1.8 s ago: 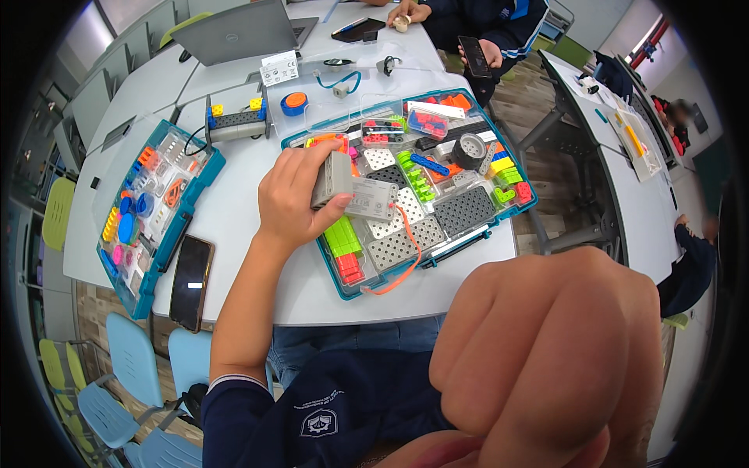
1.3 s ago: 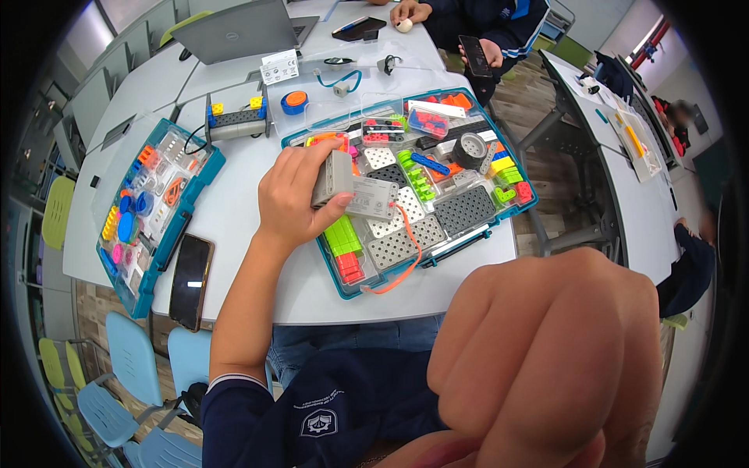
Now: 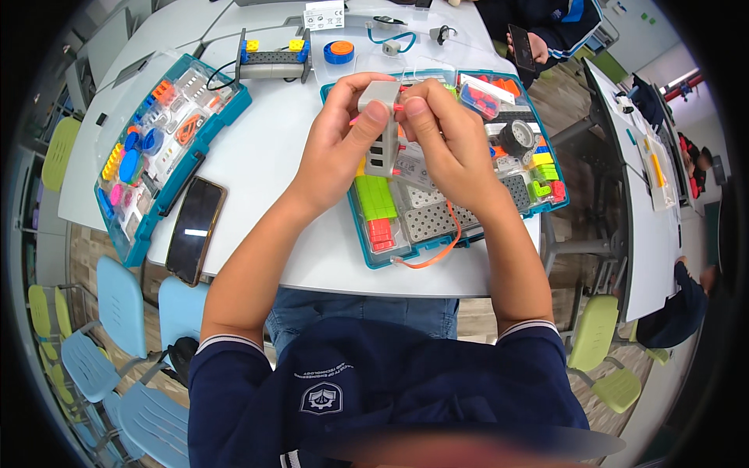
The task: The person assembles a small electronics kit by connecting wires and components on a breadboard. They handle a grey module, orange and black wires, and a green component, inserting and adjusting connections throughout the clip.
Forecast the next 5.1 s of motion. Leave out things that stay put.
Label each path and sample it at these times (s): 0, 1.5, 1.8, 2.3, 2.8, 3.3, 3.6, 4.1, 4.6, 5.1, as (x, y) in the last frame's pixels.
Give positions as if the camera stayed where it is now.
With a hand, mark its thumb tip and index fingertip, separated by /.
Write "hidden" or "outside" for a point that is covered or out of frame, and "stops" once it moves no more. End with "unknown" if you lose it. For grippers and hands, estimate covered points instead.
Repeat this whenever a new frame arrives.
grey hub module with ports and red pins: (379, 126) (376, 108) (378, 108) (372, 113) (358, 111) (397, 141) (415, 139) (418, 154) (388, 121) (388, 128)
left hand: (381, 100)/(387, 76) (380, 107)/(385, 83) (400, 129)/(378, 71) (383, 134)/(369, 70) (307, 74)/(367, 57) (387, 113)/(417, 89) (434, 181)/(428, 95) (439, 204)/(432, 110) (413, 149)/(384, 74) (392, 130)/(382, 78)
right hand: (409, 104)/(404, 116) (397, 108)/(399, 129) (401, 105)/(397, 125) (397, 106)/(399, 126) (457, 70)/(442, 86) (421, 101)/(429, 112) (437, 107)/(431, 119) (436, 115)/(432, 127) (506, 80)/(493, 107) (428, 101)/(425, 103)

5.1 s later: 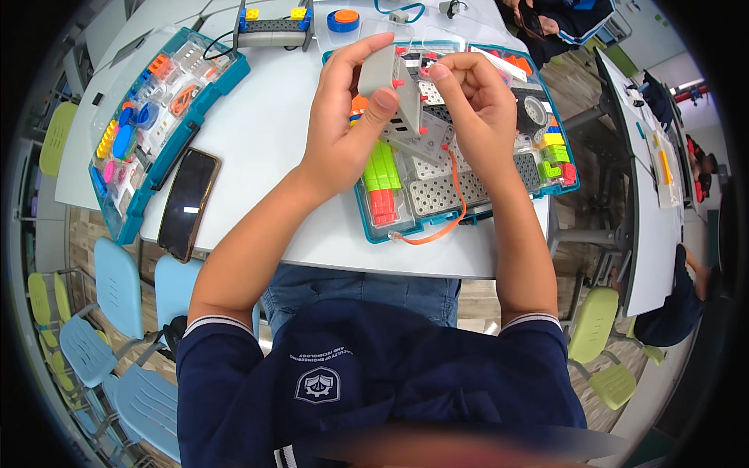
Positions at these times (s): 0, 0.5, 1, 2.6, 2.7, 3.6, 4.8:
grey hub module with ports and red pins: (393, 91) (375, 84) (390, 130) (377, 115) (377, 116) (308, 81) (370, 76)
left hand: (398, 92)/(389, 41) (338, 43)/(368, 31) (388, 71)/(418, 84) (408, 109)/(403, 98) (408, 110)/(403, 98) (279, 38)/(295, 47) (419, 125)/(357, 17)
right hand: (437, 67)/(433, 70) (465, 79)/(450, 80) (443, 83)/(443, 73) (425, 106)/(434, 102) (424, 107)/(434, 102) (449, 90)/(432, 93) (421, 99)/(421, 94)

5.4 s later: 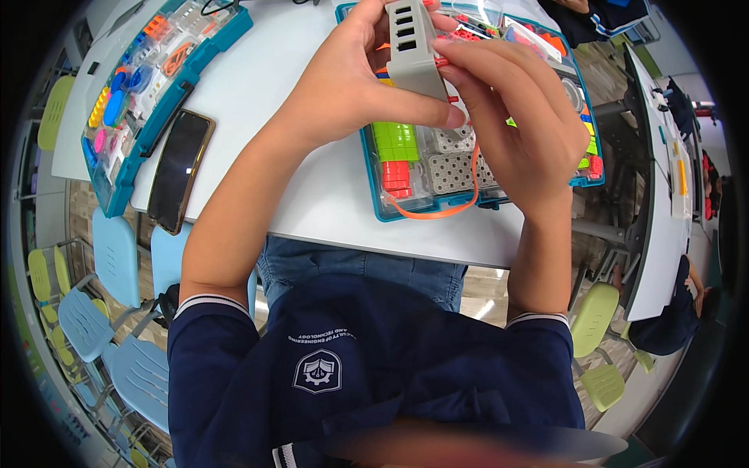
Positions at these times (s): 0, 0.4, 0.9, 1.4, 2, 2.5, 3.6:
grey hub module with ports and red pins: (414, 49) (423, 75) (428, 81) (427, 80) (404, 46) stops
left hand: (453, 107)/(430, 7) (442, 132)/(455, 55) (455, 141)/(457, 98) (455, 129)/(461, 67) (420, 99)/outside (420, 106)/outside (416, 96)/outside
right hand: (456, 68)/(450, 44) (470, 78)/(464, 52) (476, 73)/(478, 56) (473, 77)/(474, 53) (456, 86)/(452, 69) (449, 100)/(447, 81) (444, 86)/(442, 77)

